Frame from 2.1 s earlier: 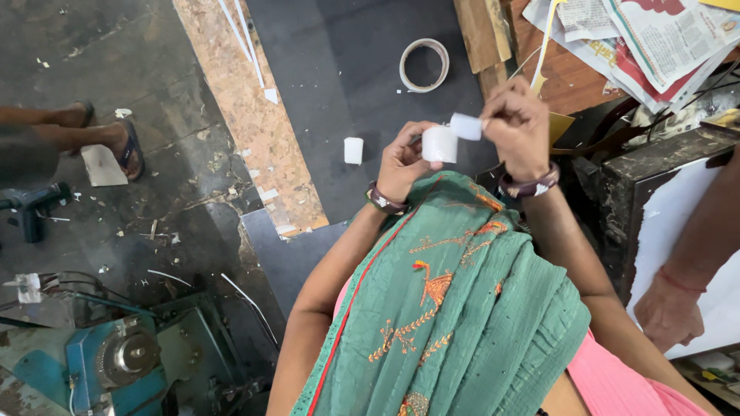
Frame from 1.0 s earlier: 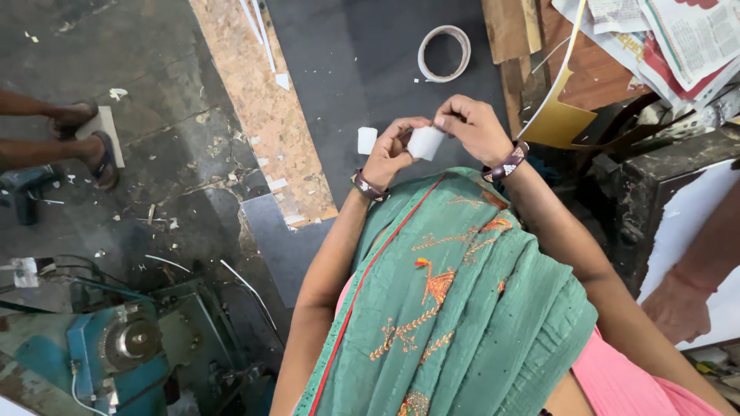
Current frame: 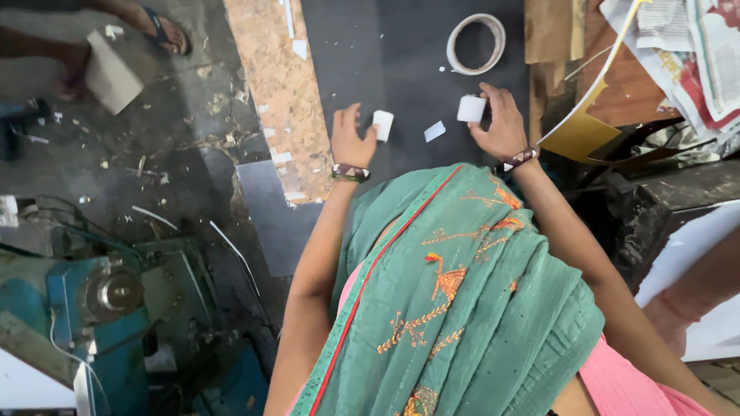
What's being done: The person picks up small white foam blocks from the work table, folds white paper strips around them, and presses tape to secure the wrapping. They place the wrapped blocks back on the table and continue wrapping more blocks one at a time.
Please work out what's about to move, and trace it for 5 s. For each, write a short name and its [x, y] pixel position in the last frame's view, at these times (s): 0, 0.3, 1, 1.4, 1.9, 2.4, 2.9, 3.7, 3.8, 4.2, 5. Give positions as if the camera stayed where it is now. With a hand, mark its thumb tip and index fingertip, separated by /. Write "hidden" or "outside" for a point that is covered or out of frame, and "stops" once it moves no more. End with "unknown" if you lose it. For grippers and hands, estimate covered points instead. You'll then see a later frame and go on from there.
white foam block: [471, 110] [459, 116] [456, 116] [495, 100] [497, 102] stops
white foam block: [383, 125] [382, 122] [394, 130] [407, 126] [391, 120] [369, 124] [378, 138] [380, 136] [376, 135] [388, 132] [397, 134]
roll of white tape: [476, 44] [476, 44] [476, 44] [476, 44] [489, 40] [443, 113] [439, 128] [442, 140] [441, 141] [429, 144] [432, 147]
left hand: [376, 126]/[361, 102] [393, 128]/[376, 101] [388, 126]/[383, 108] [386, 120]/[385, 101] [377, 98]/[389, 81] [384, 94]/[400, 70] [423, 112]/[420, 100] [420, 111]/[424, 102] [414, 106]/[419, 85] [416, 114]/[426, 70] [423, 122]/[431, 74]
right hand: [471, 122]/[482, 81] [465, 129]/[476, 93] [462, 126]/[461, 91] [491, 113]/[500, 81] [485, 64]/[486, 52] [457, 108]/[462, 86] [442, 128]/[448, 108] [456, 113]/[460, 104] [462, 111]/[465, 102] [455, 106]/[455, 97] [446, 109]/[446, 100]

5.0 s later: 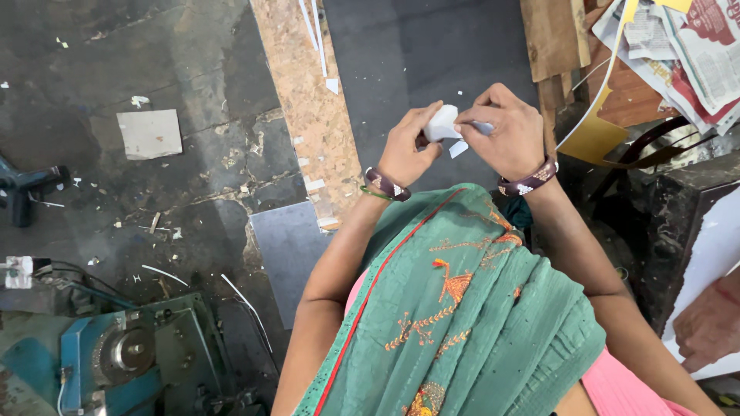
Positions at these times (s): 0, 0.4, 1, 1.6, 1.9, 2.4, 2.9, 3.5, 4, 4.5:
white foam block: [439, 121] [441, 120] [439, 121] [437, 122] [434, 121] [441, 132] [439, 129] [439, 131] [438, 130] [436, 137]
left hand: [436, 146]/[440, 102] [441, 140]/[442, 102] [442, 142]/[440, 102] [438, 137]/[440, 106] [430, 137]/[437, 104] [431, 134]/[440, 117] [424, 122]/[437, 114] [424, 122]/[439, 115] [441, 143]/[441, 116] [437, 148]/[439, 123]
right hand: [460, 127]/[459, 119] [460, 127]/[461, 119] [460, 126]/[459, 118] [452, 130]/[455, 123] [450, 140]/[450, 127] [458, 138]/[457, 132] [459, 133]/[458, 129] [457, 131]/[456, 127] [455, 136]/[456, 131] [452, 148]/[466, 124]

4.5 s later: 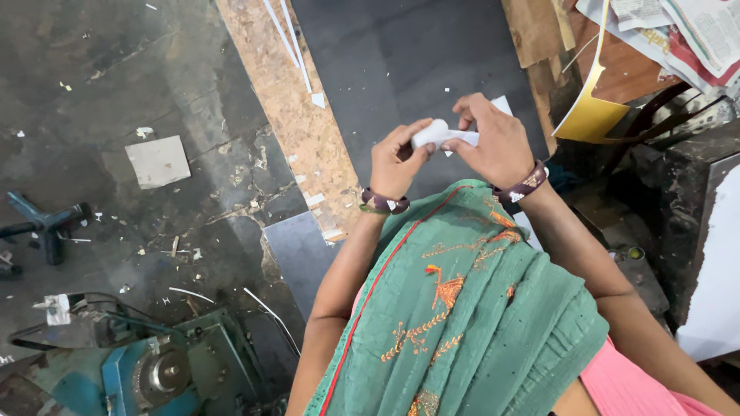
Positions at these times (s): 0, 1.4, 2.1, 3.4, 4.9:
white foam block: [429, 134] [427, 143] [430, 139] [390, 132] [387, 102]
roll of white tape: [461, 136] [467, 139] [469, 138] [401, 96] hidden
left hand: [432, 145]/[430, 120] [440, 143]/[443, 135] [440, 136]/[443, 130] [384, 125]/[392, 118] [385, 103]/[378, 88]
right hand: [445, 145]/[456, 118] [453, 147]/[451, 140] [454, 140]/[455, 134] [414, 114]/[411, 104] unknown

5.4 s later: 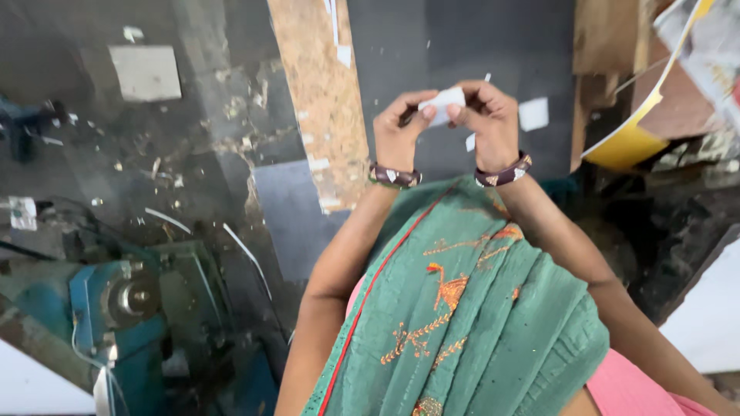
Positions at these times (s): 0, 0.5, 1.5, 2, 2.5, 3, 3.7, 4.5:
white foam block: [442, 106] [444, 152] [441, 167] [438, 185] [502, 354] [507, 364] [497, 268] [465, 179]
left hand: [431, 108]/[432, 97] [426, 145]/[432, 143] [425, 159]/[434, 152] [419, 179]/[429, 172] [479, 380]/[475, 339] [487, 388]/[473, 340] [485, 283]/[481, 258] [458, 187]/[455, 170]
right hand: [450, 106]/[451, 92] [450, 141]/[447, 142] [448, 156]/[446, 160] [446, 172]/[442, 177] [549, 368]/[504, 315] [544, 383]/[514, 333] [513, 294]/[515, 257] [469, 183]/[473, 164]

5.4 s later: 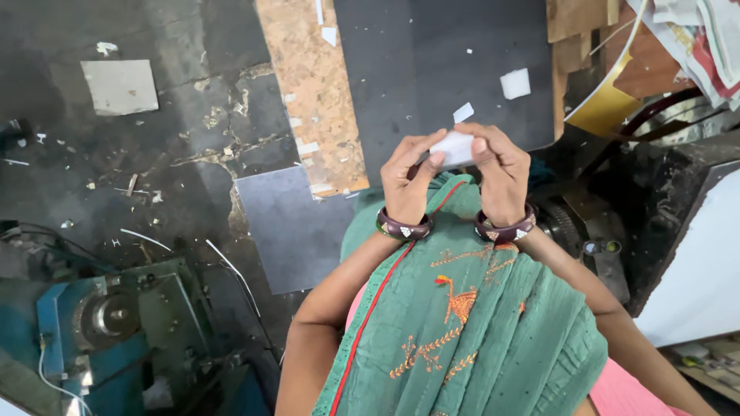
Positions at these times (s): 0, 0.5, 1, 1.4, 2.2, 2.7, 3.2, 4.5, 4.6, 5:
white foam block: [454, 149] [465, 142] [469, 121] [469, 109] [457, 115] [458, 115] [465, 123] stops
left hand: [440, 155]/[441, 133] [449, 142]/[452, 126] [471, 128]/[459, 104] [460, 115]/[457, 91] [463, 124]/[458, 106] [439, 113]/[445, 106] [450, 129]/[462, 113] [451, 136]/[448, 113] stops
right hand: [473, 142]/[461, 129] [482, 127]/[470, 122] [481, 112]/[478, 109] [480, 96]/[477, 95] [471, 112]/[470, 103] [480, 100]/[463, 97] [487, 114]/[493, 104] [472, 142]/[473, 132] stops

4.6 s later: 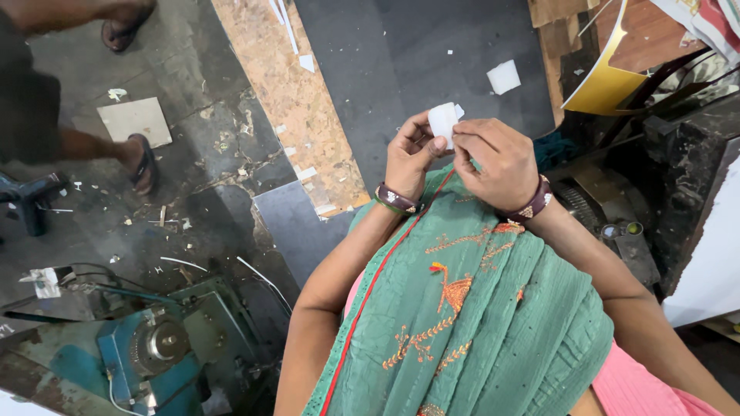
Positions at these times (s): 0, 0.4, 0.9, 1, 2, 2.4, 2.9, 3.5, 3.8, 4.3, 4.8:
white foam block: [443, 125] [448, 126] [455, 136] [454, 136] [463, 137] [461, 146] [465, 150] [460, 130] [466, 132] [475, 132] [494, 114]
left hand: [442, 139]/[437, 114] [442, 137]/[442, 116] [441, 137]/[453, 128] [439, 136]/[452, 128] [450, 152]/[452, 127] [457, 159]/[456, 138] [457, 157]/[460, 138] [450, 139]/[441, 117] [459, 148]/[456, 141] [469, 142]/[467, 135] [484, 127]/[485, 119]
right hand: [459, 147]/[458, 139] [462, 146]/[460, 140] [468, 146]/[466, 139] [467, 147]/[466, 137] [467, 150]/[469, 128] [472, 149]/[463, 136] [472, 141]/[473, 141] [461, 147]/[471, 123] [460, 151]/[464, 118] [474, 146]/[474, 115] [489, 131]/[495, 99]

